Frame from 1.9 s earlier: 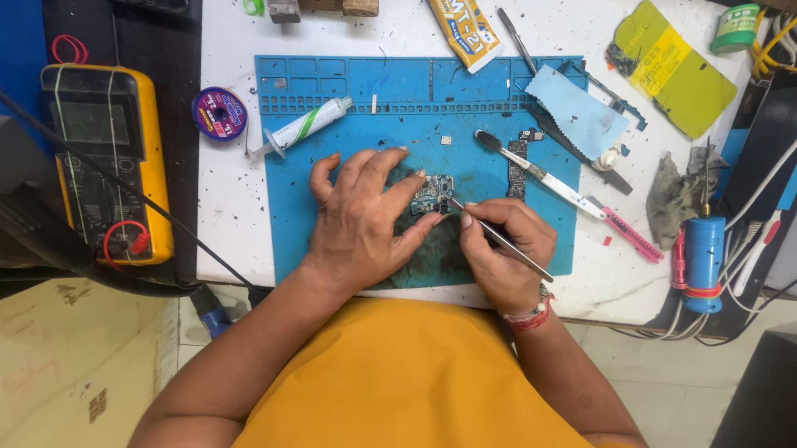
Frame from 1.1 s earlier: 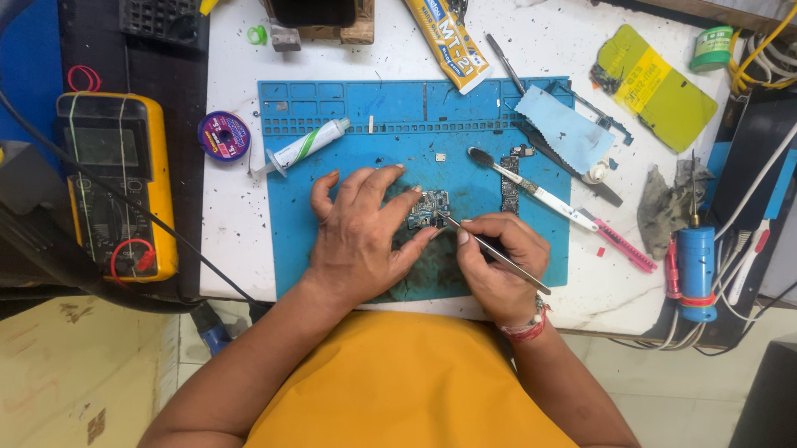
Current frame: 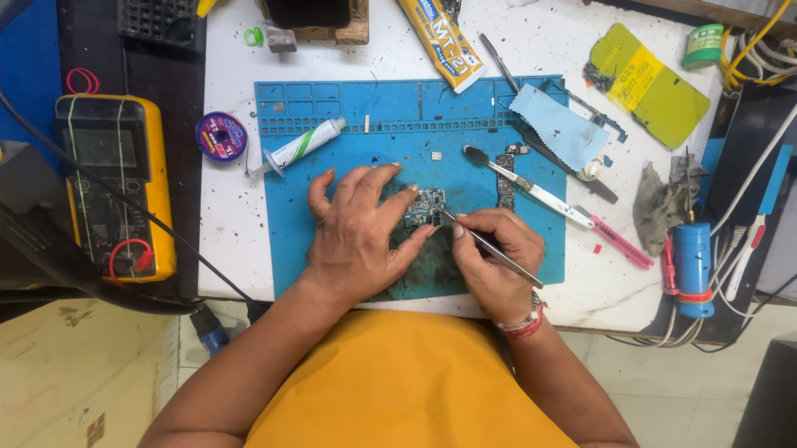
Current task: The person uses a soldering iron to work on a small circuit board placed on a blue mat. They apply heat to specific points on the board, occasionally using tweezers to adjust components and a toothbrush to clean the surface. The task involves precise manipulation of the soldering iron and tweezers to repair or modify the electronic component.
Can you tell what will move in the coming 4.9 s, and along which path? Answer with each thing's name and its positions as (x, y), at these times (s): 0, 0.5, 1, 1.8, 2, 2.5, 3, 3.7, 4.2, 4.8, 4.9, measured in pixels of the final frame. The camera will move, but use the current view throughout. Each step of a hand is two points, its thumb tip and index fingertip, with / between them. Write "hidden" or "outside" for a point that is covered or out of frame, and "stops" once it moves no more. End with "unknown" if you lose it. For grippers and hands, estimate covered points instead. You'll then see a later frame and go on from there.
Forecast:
metal tweezers: (492, 249) (497, 226) (515, 129) stops
corded soldering iron: hidden hidden hidden hidden (292, 328) (637, 187) (504, 257) (490, 262) stops
small square circuit board: (423, 207) (426, 209) (423, 226) (423, 226) (423, 226) (423, 226) (416, 205) (421, 200) stops
left hand: (428, 235)/(412, 195) (429, 236)/(413, 196) (393, 223)/(373, 171) outside/(66, 55) (293, 337)/(313, 284) outside (413, 236)/(404, 199) (418, 229)/(412, 201) stops
right hand: (459, 225)/(463, 219) (473, 217)/(483, 192) (494, 246)/(509, 237) outside (404, 320)/(423, 323) (651, 202)/(642, 163) (486, 239)/(493, 219) (456, 236)/(467, 232) stops

